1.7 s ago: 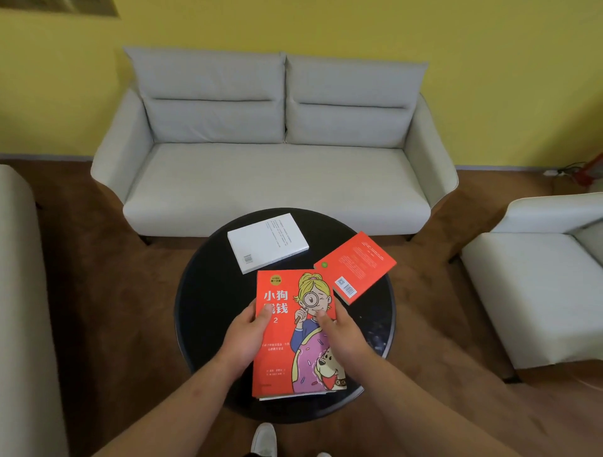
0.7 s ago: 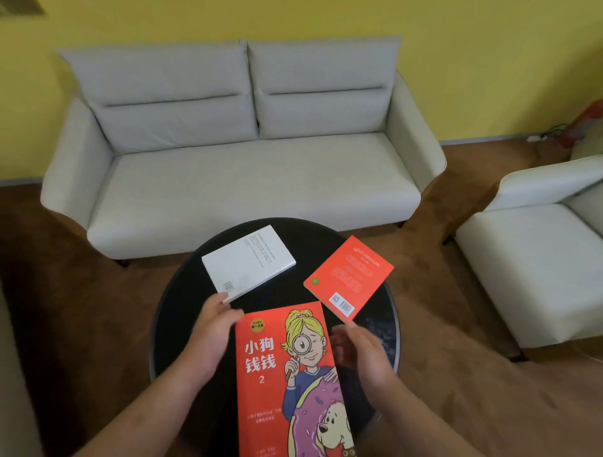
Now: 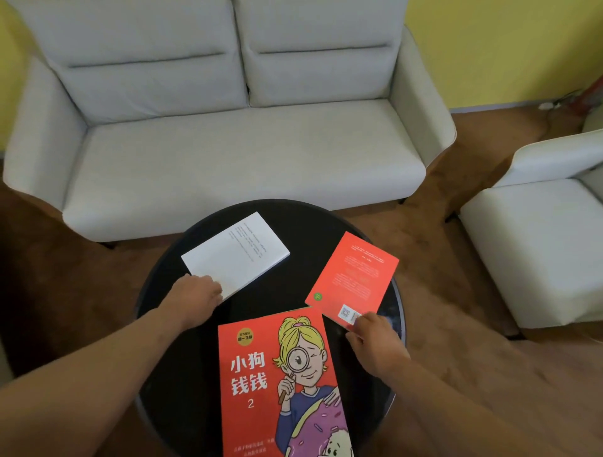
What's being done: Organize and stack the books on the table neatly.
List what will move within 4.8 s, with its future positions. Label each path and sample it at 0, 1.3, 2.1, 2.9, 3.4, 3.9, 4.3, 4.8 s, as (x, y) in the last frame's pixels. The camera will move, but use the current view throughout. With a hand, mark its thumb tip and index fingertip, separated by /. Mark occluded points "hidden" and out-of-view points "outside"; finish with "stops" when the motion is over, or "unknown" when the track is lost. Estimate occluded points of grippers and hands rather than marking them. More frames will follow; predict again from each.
white book: (236, 255) (190, 264) outside hidden hidden outside hidden hidden
red book with dog cover: (352, 280) (370, 283) (401, 343) (341, 391) (325, 417) (308, 394) (293, 402) (283, 404)
left hand: (221, 290)/(217, 294) (181, 272)/(179, 262) (233, 455)/(230, 440) (341, 439)/(373, 408) (282, 434)/(299, 420) (247, 406)/(213, 375) (251, 410)/(240, 377) (249, 417)/(252, 401)
right hand: (350, 331)/(354, 323) (384, 305)/(386, 303) (430, 379)/(430, 374) outside/(378, 444) (374, 423)/(365, 392) (352, 388)/(349, 382) (329, 392)/(319, 360) (325, 405)/(316, 377)

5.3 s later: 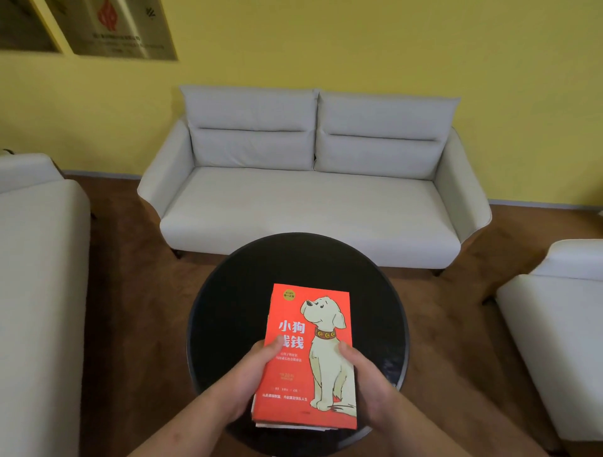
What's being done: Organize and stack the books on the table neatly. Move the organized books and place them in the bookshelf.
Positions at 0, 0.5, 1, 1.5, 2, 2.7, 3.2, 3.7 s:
red book with dog cover: (307, 353) (320, 355) (340, 360) (296, 405) outside hidden hidden hidden
left hand: (285, 338)/(286, 346) (286, 333)/(288, 345) (305, 349)/(304, 364) (265, 441)/(263, 407) outside unknown
right hand: (333, 348)/(319, 357) (343, 344)/(322, 354) (356, 339)/(341, 357) (312, 368)/(301, 386) outside unknown

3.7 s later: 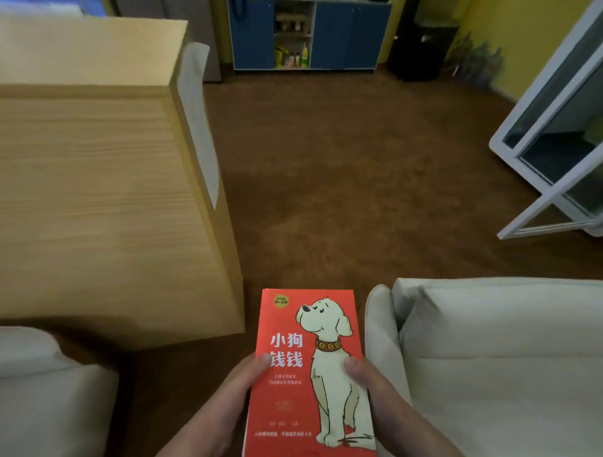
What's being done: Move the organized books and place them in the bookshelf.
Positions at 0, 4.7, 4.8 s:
red book with dog cover: (309, 372) (95, 157) (92, 148)
left hand: (283, 383)/(291, 369) (117, 157)/(118, 164) (102, 129)/(104, 143)
right hand: (332, 363)/(320, 349) (73, 133)/(81, 166) (72, 137)/(78, 173)

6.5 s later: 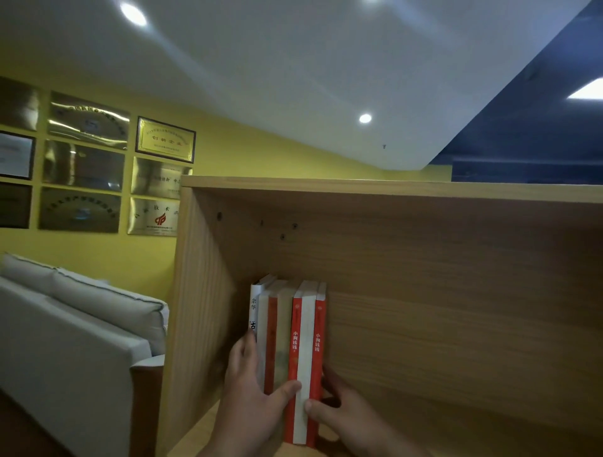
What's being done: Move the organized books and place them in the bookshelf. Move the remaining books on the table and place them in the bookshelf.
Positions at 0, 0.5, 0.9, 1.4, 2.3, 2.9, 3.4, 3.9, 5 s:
red book with girl cover: (294, 363) (283, 353) (283, 343) (282, 339) (278, 342) (273, 356) stops
white book: (305, 363) (294, 353) (293, 343) (291, 340) (289, 340) (282, 359) stops
red book with dog cover: (318, 363) (307, 353) (304, 341) (303, 340) (301, 338) (295, 362) stops
stack of assorted paperbacks: (269, 337) (262, 329) (263, 319) (262, 317) (257, 327) (252, 340) (252, 340) (252, 340) hidden
left hand: (300, 372)/(244, 320) (285, 364)/(257, 319) (277, 360)/(256, 316) (271, 352)/(267, 318) (269, 388)/(258, 340) (251, 451)/(257, 430) outside unknown
right hand: (295, 397)/(305, 358) (280, 413)/(306, 337) (273, 403)/(300, 333) (266, 404)/(299, 333) (271, 387)/(297, 333) (312, 418)/(313, 414) outside unknown

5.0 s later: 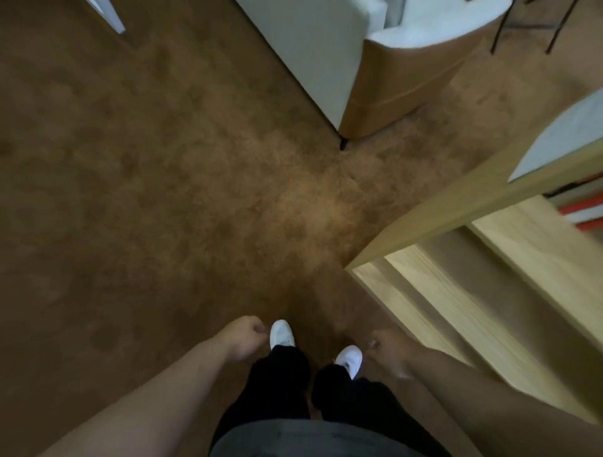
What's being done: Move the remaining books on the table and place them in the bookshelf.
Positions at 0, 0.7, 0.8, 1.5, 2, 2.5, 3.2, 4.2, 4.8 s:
left hand: (265, 332)/(265, 334) (191, 262)/(194, 263) (190, 230)/(194, 231) (274, 74)/(276, 76) (383, 5)/(380, 14) (454, 15)/(448, 23) outside outside outside
right hand: (371, 347)/(374, 354) (328, 223)/(321, 227) (330, 205)/(325, 212) (392, 129)/(388, 131) (447, 72)/(442, 83) (532, 82)/(523, 93) outside outside outside

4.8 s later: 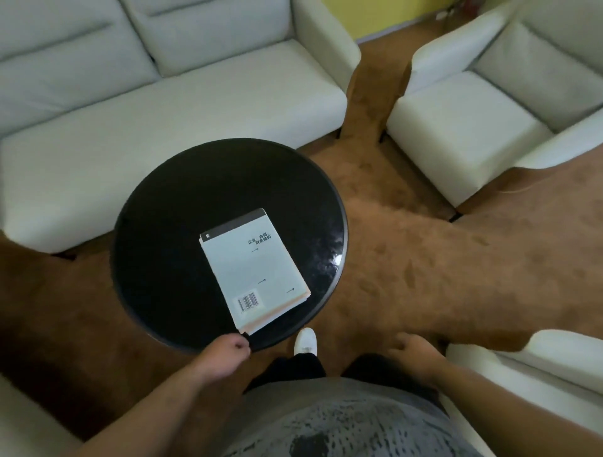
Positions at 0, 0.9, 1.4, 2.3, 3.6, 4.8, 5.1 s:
stack of books with pale blue top cover: (254, 271) (261, 277) (299, 298) (299, 291) outside hidden hidden
left hand: (249, 350)/(250, 356) (238, 282)/(257, 283) (282, 311)/(286, 305) (295, 309)/(286, 299) unknown
right hand: (387, 355)/(385, 361) (275, 253)/(276, 268) (311, 276)/(308, 282) (314, 270)/(305, 272) outside unknown

